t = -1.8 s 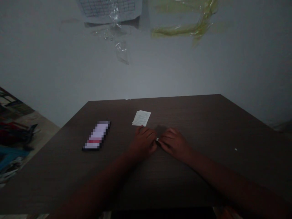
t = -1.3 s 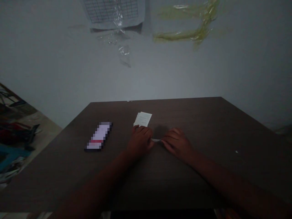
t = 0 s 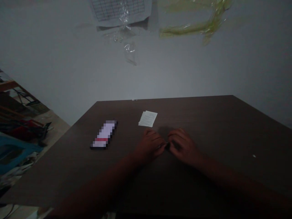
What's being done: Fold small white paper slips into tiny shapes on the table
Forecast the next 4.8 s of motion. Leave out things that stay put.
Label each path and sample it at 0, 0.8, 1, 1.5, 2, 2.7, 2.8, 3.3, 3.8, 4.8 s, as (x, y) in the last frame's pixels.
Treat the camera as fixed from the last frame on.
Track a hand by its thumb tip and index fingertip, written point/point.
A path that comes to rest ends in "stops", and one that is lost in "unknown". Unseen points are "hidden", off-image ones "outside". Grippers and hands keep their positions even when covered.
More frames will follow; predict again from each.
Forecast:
small folded white paper slip: (167, 144) (168, 139) (164, 138) (166, 141) (167, 141) (164, 138) (165, 140) (163, 141) (165, 138) (162, 136)
left hand: (163, 144)/(164, 146) (159, 140)/(161, 143) (158, 138)/(160, 140) (161, 140)/(162, 144) (161, 140)/(162, 144) (158, 138)/(162, 139) (158, 138)/(163, 140) (158, 142)/(160, 143) (158, 139)/(162, 139) (154, 137)/(158, 136)
right hand: (171, 142)/(168, 144) (177, 137)/(175, 138) (180, 134)/(178, 135) (170, 140)/(167, 141) (172, 138)/(170, 139) (169, 138)/(166, 139) (168, 139)/(166, 140) (169, 142)/(165, 143) (170, 138)/(168, 140) (169, 138)/(167, 139)

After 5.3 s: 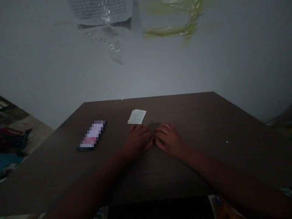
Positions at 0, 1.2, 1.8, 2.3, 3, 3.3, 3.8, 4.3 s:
left hand: (149, 136)/(150, 139) (149, 146)/(151, 144) (147, 145)/(155, 143) (145, 143)/(150, 139) (145, 141)/(148, 139) (144, 142)/(149, 140) (143, 143)/(150, 142) (144, 145)/(150, 143)
right hand: (155, 137)/(152, 138) (159, 137)/(157, 134) (159, 136)/(156, 138) (159, 140)/(153, 141) (156, 142)/(150, 143) (155, 144)/(149, 144) stops

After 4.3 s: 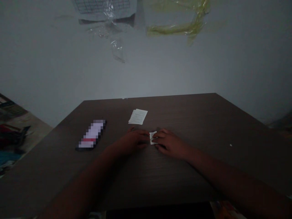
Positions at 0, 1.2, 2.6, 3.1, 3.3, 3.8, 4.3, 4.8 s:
left hand: (144, 146)/(151, 144) (146, 142)/(150, 138) (149, 142)/(151, 140) (150, 143)/(151, 140) (149, 143)/(151, 140) (150, 143)/(153, 140) (151, 146)/(154, 143) (151, 146)/(152, 143)
right hand: (155, 146)/(150, 145) (155, 155)/(149, 145) (156, 142)/(153, 138) (156, 138)/(153, 137) (158, 142)/(154, 136) (157, 141)/(153, 138) (157, 147)/(154, 144) (159, 138)/(158, 140)

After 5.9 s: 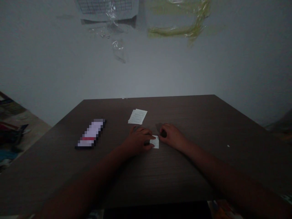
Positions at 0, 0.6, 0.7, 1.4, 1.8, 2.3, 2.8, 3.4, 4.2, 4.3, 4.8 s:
right hand: (159, 137)/(160, 136) (160, 136)/(160, 135) (159, 136)/(160, 135) (159, 139)/(161, 137) (160, 148)/(161, 143) (159, 148)/(161, 143) (158, 149)/(161, 144) (160, 137)/(162, 136) (160, 138)/(163, 137) (160, 136)/(163, 136) (161, 140)/(163, 138)

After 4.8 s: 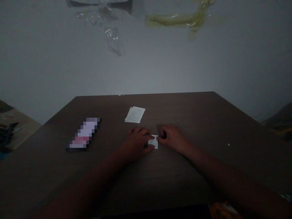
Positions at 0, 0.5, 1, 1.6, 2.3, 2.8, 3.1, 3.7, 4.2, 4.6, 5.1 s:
left hand: (150, 146)/(154, 140) (151, 145)/(154, 138) (150, 146)/(154, 139) (151, 145)/(154, 139) (147, 144)/(153, 136) (147, 144)/(151, 139) (145, 145)/(152, 139) (145, 149)/(150, 142) (147, 149)/(152, 144) (147, 150)/(154, 143) (148, 155)/(155, 146)
right hand: (159, 138)/(162, 136) (158, 135)/(162, 135) (158, 147)/(160, 142) (159, 137)/(161, 135) (157, 144)/(160, 142) (157, 136)/(160, 136) (158, 144)/(161, 142) (159, 138)/(162, 137) (158, 138)/(160, 137) stops

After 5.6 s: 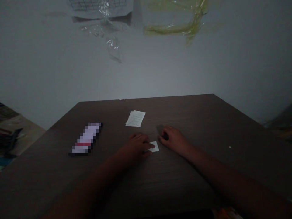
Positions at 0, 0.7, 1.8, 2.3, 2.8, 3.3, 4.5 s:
small folded white paper slip: (153, 147) (152, 146) (154, 138) (152, 140) (151, 142) (151, 144) (151, 139)
left hand: (148, 152)/(154, 148) (146, 145)/(150, 146) (149, 149)/(153, 147) (148, 148)/(150, 145) (147, 150)/(150, 148) (148, 149)/(151, 147) (146, 145)/(148, 144)
right hand: (160, 138)/(162, 137) (155, 142)/(156, 143) (159, 140)/(156, 139) (157, 144)/(154, 145) (157, 146)/(156, 148) (154, 143)/(152, 145) (152, 152)/(148, 141)

